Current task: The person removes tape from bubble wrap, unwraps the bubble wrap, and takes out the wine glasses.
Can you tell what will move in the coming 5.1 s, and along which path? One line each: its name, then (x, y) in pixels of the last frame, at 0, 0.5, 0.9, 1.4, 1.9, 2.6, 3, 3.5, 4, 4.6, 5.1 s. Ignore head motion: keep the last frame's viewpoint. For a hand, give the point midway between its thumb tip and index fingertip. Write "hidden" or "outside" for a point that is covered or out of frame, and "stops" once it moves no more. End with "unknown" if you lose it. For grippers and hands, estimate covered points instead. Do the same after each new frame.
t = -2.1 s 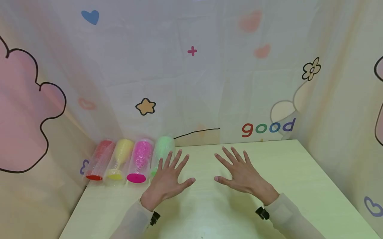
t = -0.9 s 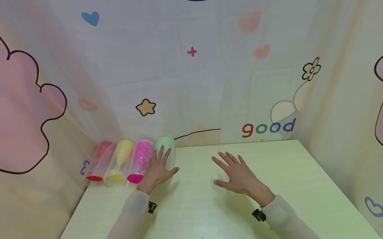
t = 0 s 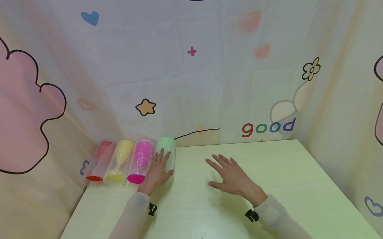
green plastic wine glass: (164, 154) (166, 155) (166, 155) (171, 158) (181, 162) (187, 165) (189, 166) (194, 168) (200, 171) (207, 178) (207, 178)
clear bubble wrap sheet: (166, 158) (168, 158) (168, 159) (172, 161) (181, 165) (187, 168) (190, 168) (195, 170) (201, 174) (208, 181) (209, 182)
left hand: (175, 158) (176, 161) (176, 161) (181, 164) (189, 169) (193, 171) (195, 172) (200, 173) (206, 175) (210, 176) (209, 176)
right hand: (209, 168) (209, 168) (209, 169) (208, 168) (206, 167) (202, 169) (199, 168) (202, 167) (207, 169) (213, 172) (210, 169)

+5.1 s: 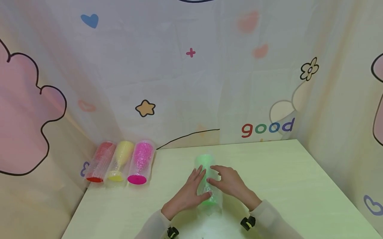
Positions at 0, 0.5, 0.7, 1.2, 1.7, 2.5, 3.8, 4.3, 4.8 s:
clear bubble wrap sheet: (208, 182) (209, 182) (209, 182) (209, 183) (208, 183) (212, 183) (215, 185) stops
right hand: (210, 169) (212, 170) (212, 170) (213, 168) (215, 166) (219, 157) (222, 160) (218, 159) (217, 158)

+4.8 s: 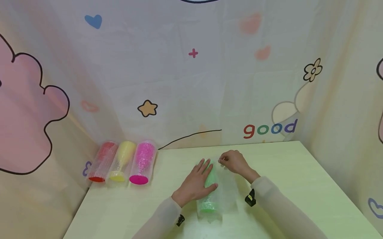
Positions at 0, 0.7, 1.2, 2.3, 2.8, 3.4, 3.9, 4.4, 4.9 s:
clear bubble wrap sheet: (217, 186) (215, 188) (216, 188) (217, 190) (218, 191) (218, 192) (220, 194) stops
left hand: (215, 170) (212, 172) (211, 174) (215, 173) (215, 174) (214, 175) (215, 175) (220, 178) (219, 180)
right hand: (219, 158) (223, 160) (226, 162) (219, 159) (224, 161) (227, 162) (227, 162) (222, 163) (226, 163)

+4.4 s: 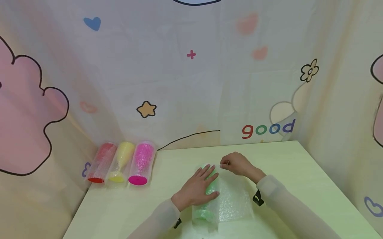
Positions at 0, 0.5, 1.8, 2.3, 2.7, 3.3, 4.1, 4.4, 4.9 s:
green plastic wine glass: (208, 191) (207, 191) (206, 192) (202, 191) (200, 191) (201, 191) (201, 191) stops
clear bubble wrap sheet: (221, 194) (221, 194) (221, 196) (220, 195) (219, 195) (220, 195) (224, 197) (227, 197) (229, 197)
left hand: (219, 178) (217, 180) (217, 179) (211, 178) (209, 177) unknown
right hand: (221, 163) (225, 163) (221, 159) (227, 154) (227, 151) (219, 184) (231, 190) (235, 190) (230, 190)

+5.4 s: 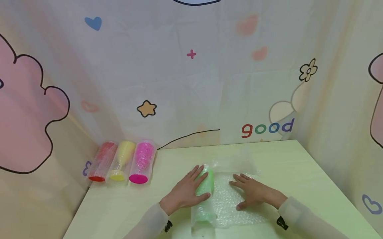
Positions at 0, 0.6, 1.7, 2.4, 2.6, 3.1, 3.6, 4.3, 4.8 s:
green plastic wine glass: (205, 190) (201, 189) (199, 190) (194, 191) (192, 191) (189, 191) (186, 191) stops
clear bubble wrap sheet: (229, 196) (226, 196) (223, 196) (219, 197) (217, 197) (216, 196) stops
left hand: (209, 178) (198, 179) (200, 178) unknown

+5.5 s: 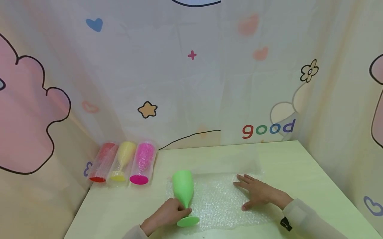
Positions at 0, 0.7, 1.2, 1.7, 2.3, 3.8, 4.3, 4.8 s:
green plastic wine glass: (184, 193) (183, 191) (181, 178) (172, 160) (168, 145) (174, 138) (176, 142) (176, 144)
left hand: (188, 208) (185, 207) (185, 198) (181, 180) (180, 163) (181, 151) (182, 154) (182, 154)

